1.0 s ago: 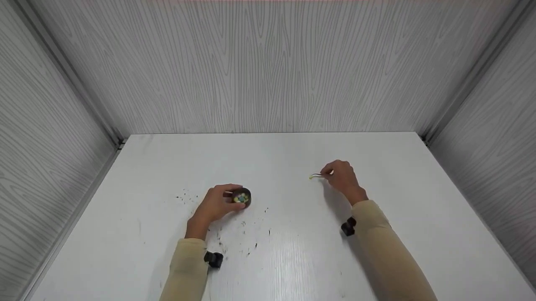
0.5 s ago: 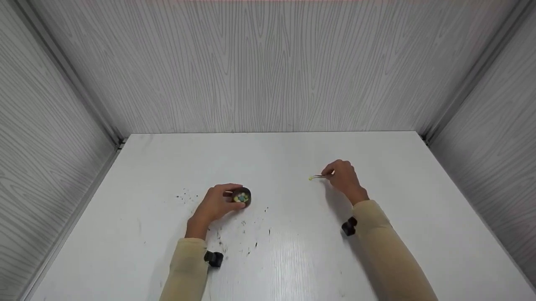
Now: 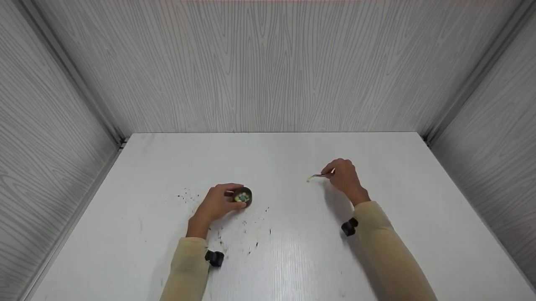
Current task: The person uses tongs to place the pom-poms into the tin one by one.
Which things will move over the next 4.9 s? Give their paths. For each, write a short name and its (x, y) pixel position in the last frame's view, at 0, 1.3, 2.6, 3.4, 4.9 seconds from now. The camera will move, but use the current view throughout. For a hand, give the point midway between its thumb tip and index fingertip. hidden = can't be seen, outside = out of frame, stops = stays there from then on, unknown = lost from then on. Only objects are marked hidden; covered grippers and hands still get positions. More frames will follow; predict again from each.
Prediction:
metal tweezers: (322, 175) (285, 182) (263, 186) (307, 175) hidden
small yellow pom-pom: (307, 181) (271, 186) (248, 197) stops
right hand: (321, 169) (283, 177) (261, 181) (303, 170) unknown

